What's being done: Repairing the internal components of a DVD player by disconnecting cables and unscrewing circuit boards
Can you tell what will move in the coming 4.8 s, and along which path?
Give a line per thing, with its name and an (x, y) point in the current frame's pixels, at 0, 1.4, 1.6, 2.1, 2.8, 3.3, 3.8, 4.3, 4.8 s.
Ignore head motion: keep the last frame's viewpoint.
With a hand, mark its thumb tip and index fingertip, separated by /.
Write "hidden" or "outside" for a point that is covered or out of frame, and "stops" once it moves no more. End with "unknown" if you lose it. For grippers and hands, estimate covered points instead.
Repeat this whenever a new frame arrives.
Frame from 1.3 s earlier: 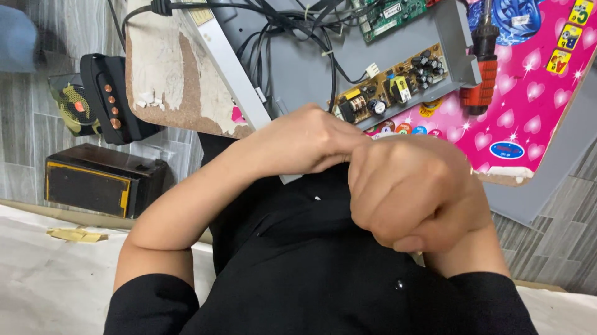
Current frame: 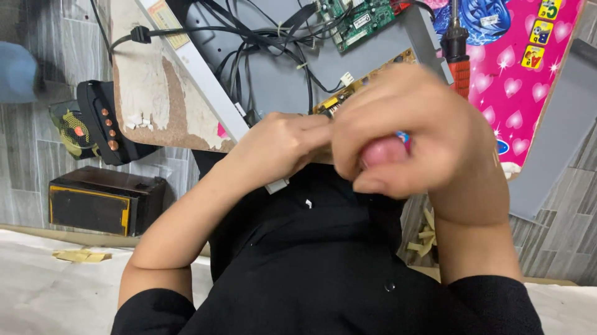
pink-handled screwdriver: (382, 152) (371, 180) (370, 174) (363, 179) (389, 173) (364, 172) (366, 163) (380, 163) (371, 167)
left hand: (320, 147)/(330, 139) (351, 168)/(354, 158) (362, 172)/(358, 153) (381, 183)/(356, 159) (374, 189)/(383, 150) (373, 188)/(386, 151) (373, 172)/(383, 147) (374, 165)/(363, 145) (350, 159)/(348, 151)
right hand: (357, 193)/(363, 173) (350, 210)/(369, 142) (380, 186)/(379, 173) (340, 199)/(381, 151) (392, 191)/(383, 172) (383, 192)/(392, 180) (376, 184)/(389, 162) (363, 173)/(426, 157) (365, 209)/(371, 139)

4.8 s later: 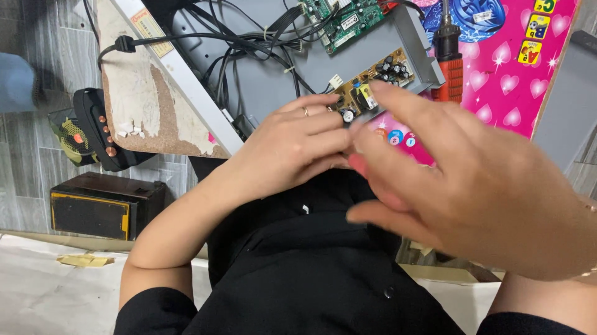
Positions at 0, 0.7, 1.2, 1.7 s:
pink-handled screwdriver: (362, 166) (374, 167) (456, 177) (488, 170)
left hand: (343, 157)/(340, 150) (346, 160)/(339, 142) (315, 151)/(313, 142) (309, 152)/(325, 134)
right hand: (356, 208)/(358, 137) (368, 188)/(403, 151) (509, 205)/(503, 196) (538, 187)/(559, 176)

